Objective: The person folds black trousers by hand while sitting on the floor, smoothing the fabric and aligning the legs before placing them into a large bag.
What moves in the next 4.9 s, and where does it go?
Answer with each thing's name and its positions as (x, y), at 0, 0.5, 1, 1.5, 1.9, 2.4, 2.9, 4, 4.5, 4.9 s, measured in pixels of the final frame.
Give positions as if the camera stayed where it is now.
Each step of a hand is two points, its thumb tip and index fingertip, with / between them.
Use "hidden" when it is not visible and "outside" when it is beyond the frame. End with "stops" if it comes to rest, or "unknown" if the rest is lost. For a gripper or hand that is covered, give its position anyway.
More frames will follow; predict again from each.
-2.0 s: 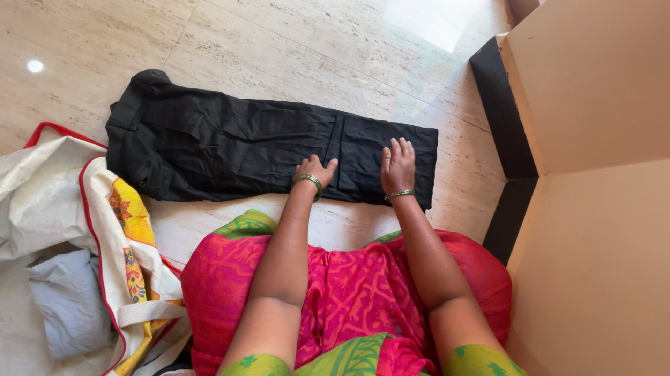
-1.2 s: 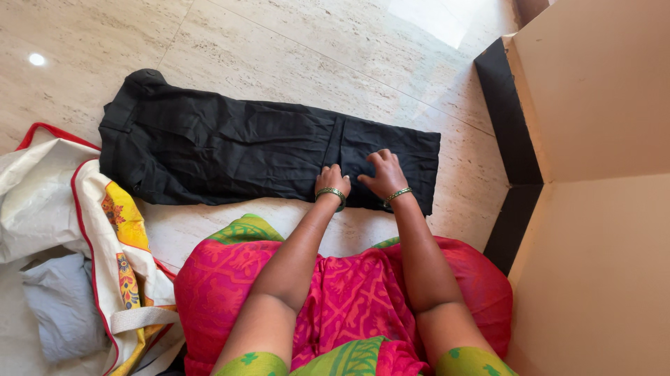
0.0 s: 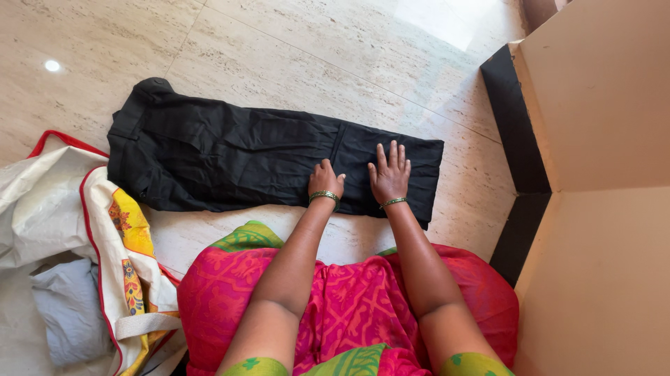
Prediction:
black trousers: (266, 157) (267, 159) (265, 155) (304, 168) (277, 164) (273, 161) stops
left hand: (343, 176)/(327, 166) (341, 175)/(335, 160) (371, 200)/(361, 173) (384, 192)/(391, 188) (341, 160)/(351, 157) (329, 163)/(326, 143) (329, 165)/(318, 147) (321, 176)/(310, 174) (320, 173)/(309, 172) (322, 169)/(312, 171)
right hand: (368, 166)/(377, 147) (374, 165)/(383, 146) (416, 179)/(431, 175) (440, 183)/(445, 168) (348, 179)/(366, 153) (357, 171)/(370, 152) (346, 179)/(355, 160) (366, 214)/(366, 206) (374, 213)/(374, 204) (375, 224)/(379, 209)

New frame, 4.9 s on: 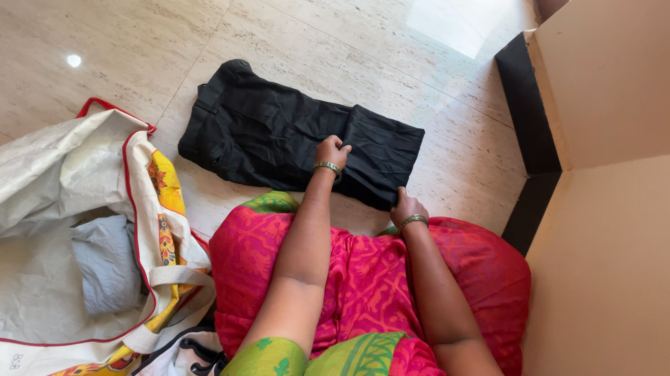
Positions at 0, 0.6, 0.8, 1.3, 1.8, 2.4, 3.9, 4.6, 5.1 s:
black trousers: (298, 139) (314, 144) (330, 147) (327, 145) (323, 145) (324, 145) (325, 129) (327, 123) (297, 117)
left hand: (351, 148)/(340, 149) (420, 193)/(430, 185) (380, 151)/(380, 141) (359, 155)/(350, 133) (354, 152)/(344, 132) (355, 153)/(344, 132) (287, 123)/(278, 104) (370, 160)/(364, 139) (370, 190)/(362, 173)
right hand: (400, 205)/(404, 190) (430, 166)/(433, 156) (489, 170)/(505, 159) (425, 164)/(447, 153) (418, 154)/(439, 138) (390, 173)/(387, 151) (571, 191)/(576, 172) (576, 167)/(586, 143) (385, 157)/(388, 140)

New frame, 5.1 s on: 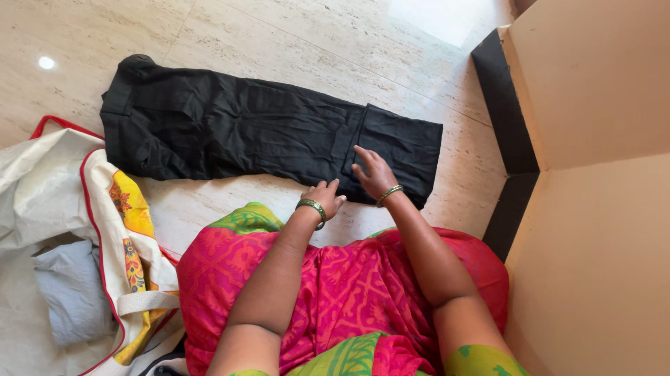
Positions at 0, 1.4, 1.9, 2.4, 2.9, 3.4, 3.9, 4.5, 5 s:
black trousers: (264, 127) (262, 129) (262, 128) (263, 129) (256, 127) (261, 129) (261, 131) (263, 125) (294, 151)
left hand: (344, 198)/(336, 180) (346, 178)/(345, 174) (348, 177)/(347, 168) (347, 176)/(349, 171) (341, 157)/(342, 160) (345, 181)/(333, 153) (339, 179)/(337, 150) (369, 203)/(367, 169) (394, 213)/(398, 185)
right hand: (356, 164)/(360, 146) (349, 172)/(353, 167) (369, 154)/(370, 150) (350, 175)/(350, 161) (349, 177)/(346, 165) (352, 167)/(353, 148) (383, 152)/(397, 137) (416, 164)/(426, 159) (433, 161)/(443, 145)

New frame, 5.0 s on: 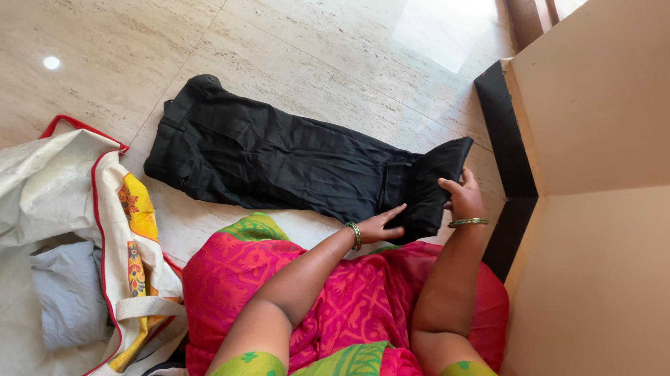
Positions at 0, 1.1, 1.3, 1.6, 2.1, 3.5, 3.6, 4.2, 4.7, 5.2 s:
black trousers: (304, 164) (284, 163) (284, 163) (285, 161) (283, 161) (303, 172) (305, 171) (306, 170) (305, 170) (343, 184)
left hand: (400, 229)/(403, 202) (349, 197)/(341, 174) (362, 204)/(356, 175) (362, 211)/(358, 184) (363, 210)/(359, 182) (350, 189)/(337, 171) (349, 190)/(336, 172) (355, 195)/(345, 174) (358, 203)/(345, 177) (372, 189)/(377, 189)
right hand: (440, 180)/(450, 165) (360, 176)/(372, 159) (362, 176)/(373, 158) (367, 172)/(378, 155) (398, 174)/(424, 172) (388, 171)/(393, 164) (373, 174)/(382, 163) (353, 181)/(363, 163) (382, 184)/(404, 183) (398, 181)/(415, 169)

